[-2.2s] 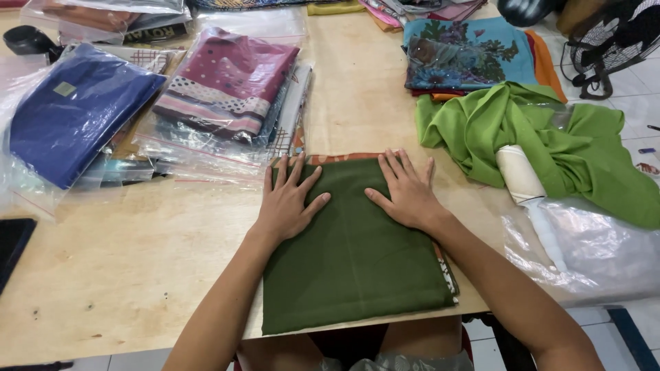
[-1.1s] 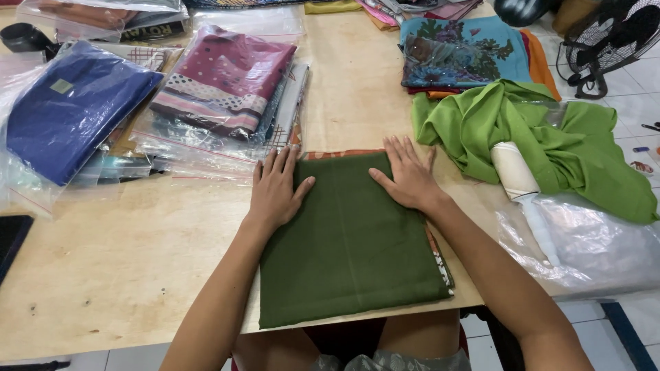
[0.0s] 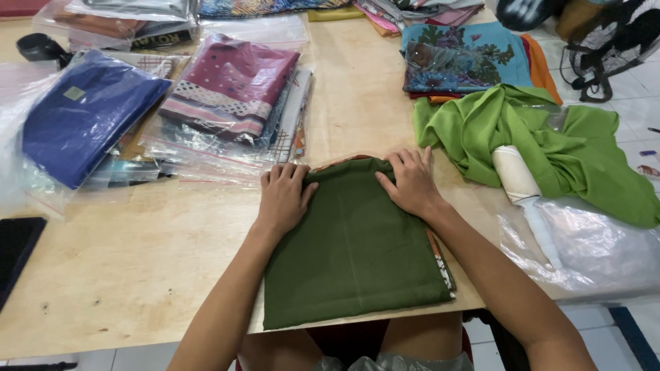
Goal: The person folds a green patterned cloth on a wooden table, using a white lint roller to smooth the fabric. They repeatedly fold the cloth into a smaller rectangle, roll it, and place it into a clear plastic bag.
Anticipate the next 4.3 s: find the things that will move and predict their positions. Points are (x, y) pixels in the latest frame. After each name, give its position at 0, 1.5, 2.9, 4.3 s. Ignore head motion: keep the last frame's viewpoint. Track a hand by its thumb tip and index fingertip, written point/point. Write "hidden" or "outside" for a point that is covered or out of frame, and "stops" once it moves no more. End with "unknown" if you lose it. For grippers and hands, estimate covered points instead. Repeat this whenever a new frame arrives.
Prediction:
dark green patterned cloth: (355, 243) (352, 235) (350, 255) (347, 268)
left hand: (317, 185)/(308, 173) (318, 179)/(310, 173) (298, 272)/(313, 256) (325, 298)/(315, 252)
right hand: (377, 175)/(386, 163) (385, 164)/(393, 156) (378, 204)/(388, 182) (522, 243)/(543, 229)

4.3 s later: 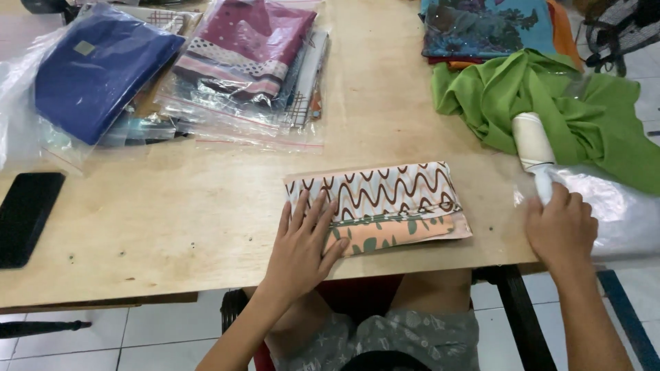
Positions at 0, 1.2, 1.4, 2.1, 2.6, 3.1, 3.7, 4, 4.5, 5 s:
white lint roller: (539, 165) (445, 210) (446, 212) (439, 211) (381, 226) (467, 208) (371, 219) (342, 216) (282, 243) (268, 251)
left hand: (347, 243)/(337, 200) (347, 240)/(327, 193) (347, 240)/(327, 193) (347, 240)/(327, 193) (348, 238)/(328, 192) (347, 239)/(327, 193) (337, 233)/(325, 202) (420, 238)/(424, 195) (398, 251)/(428, 206) (402, 248)/(430, 205)
right hand: (536, 199)/(557, 187) (445, 244)/(462, 248) (445, 244)/(460, 246) (441, 249)/(452, 246) (389, 260)/(406, 257) (465, 237)/(481, 255) (373, 256)/(362, 242) (340, 260)/(340, 288) (294, 289)/(292, 308) (293, 313)/(301, 321)

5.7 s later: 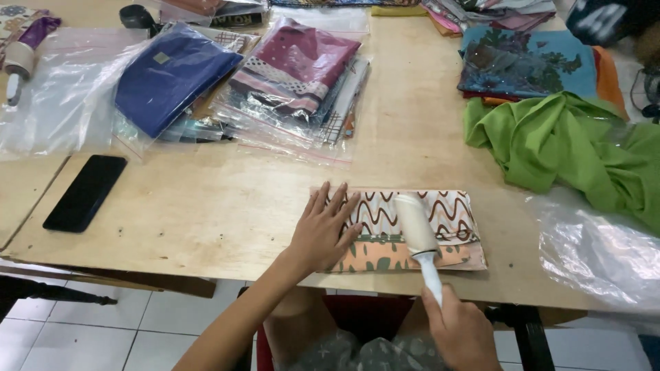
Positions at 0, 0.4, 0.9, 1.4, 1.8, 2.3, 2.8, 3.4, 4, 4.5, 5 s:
dark green patterned cloth: (396, 232) (396, 232) (396, 232) (393, 228) (394, 231) (392, 227) (392, 222) (400, 156) (382, 208) (393, 226) (398, 224)
white lint roller: (424, 250) (530, 228) (568, 208) stops
left hand: (361, 227)/(361, 194) (361, 228)/(360, 194) (361, 227)/(359, 193) (363, 197)/(353, 185) (364, 198)/(346, 190) (367, 201)/(344, 195) (364, 198)/(343, 194) (368, 152)/(347, 129) (322, 227)/(333, 219) (305, 244)/(338, 221) (343, 209)/(336, 186)
right hand: (426, 292)/(439, 310) (525, 265)/(537, 284) (557, 244)/(586, 248) (424, 192)/(434, 180) (407, 190)/(426, 192) (411, 190)/(439, 199) (407, 188)/(431, 194) (476, 153)/(467, 137) (444, 233)/(446, 216) (477, 241)/(465, 230) (464, 184)/(471, 180)

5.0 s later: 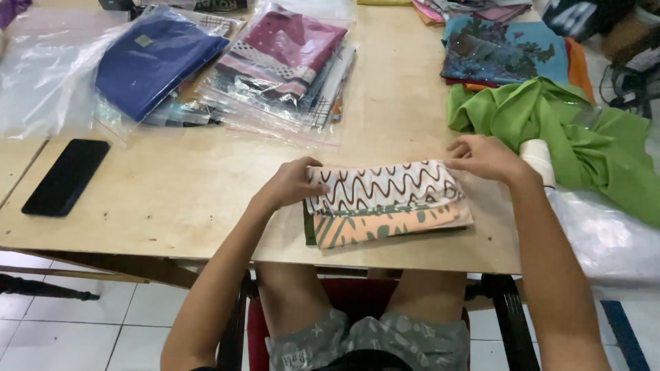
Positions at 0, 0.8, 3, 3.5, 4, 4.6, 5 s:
white lint roller: (543, 179) (517, 189) (454, 201) (382, 219) (458, 207) (427, 205) (484, 202)
left hand: (332, 188)/(325, 167) (347, 223)/(329, 181) unknown
right hand: (447, 163)/(453, 160) (510, 212)/(518, 221) (458, 235)/(465, 226) (399, 253)/(401, 236) (468, 244)/(477, 232) (443, 248)/(448, 225) (480, 245)/(494, 227)

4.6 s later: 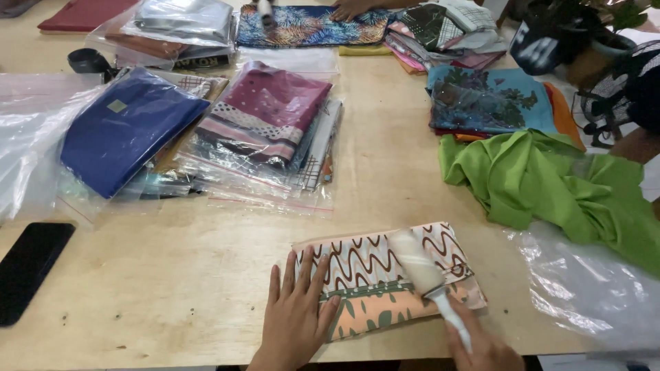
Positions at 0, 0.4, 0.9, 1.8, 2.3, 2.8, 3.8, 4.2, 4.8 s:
dark green patterned cloth: (384, 282) (384, 282) (384, 282) (384, 282) (382, 279) (381, 281) (379, 244) stops
white lint roller: (432, 289) (497, 291) (519, 267) (546, 237) (526, 209) (526, 209) (544, 245) (548, 244) (448, 254)
left hand: (338, 297)/(326, 255) (361, 293)/(340, 246) (460, 284)/(447, 267) (319, 277)/(319, 239) (311, 249)/(312, 245) (323, 263)/(309, 254) (306, 299)/(329, 281) (347, 278)/(342, 234) (344, 269)/(331, 224)
right hand: (452, 326)/(454, 296) (493, 324)/(504, 298) unknown

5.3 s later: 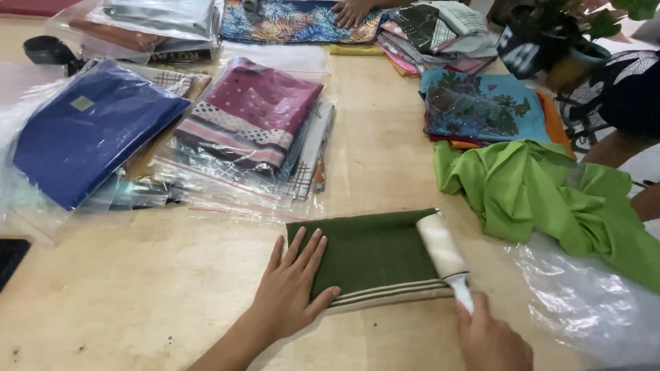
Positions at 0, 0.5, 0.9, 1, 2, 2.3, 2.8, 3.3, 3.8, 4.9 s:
dark green patterned cloth: (373, 260) (373, 260) (373, 260) (373, 260) (373, 260) (370, 258) (373, 256) (384, 305) (387, 324) (391, 307)
white lint roller: (454, 274) (562, 264) (557, 271) stops
left hand: (339, 288)/(324, 238) (338, 289)/(322, 238) (348, 271)/(332, 222) (358, 268)/(343, 218) (357, 249)/(334, 211) (349, 242)/(332, 224) (338, 234)/(338, 215) (365, 364)/(366, 363) outside (334, 223)/(326, 221)
right hand: (458, 307)/(475, 310) (563, 291)/(584, 289) (522, 265)/(546, 244) (479, 251)/(496, 224) (410, 242)/(414, 207) (410, 243)/(413, 208) (403, 235)/(396, 200) (473, 310)/(468, 309) outside (442, 230)/(433, 221)

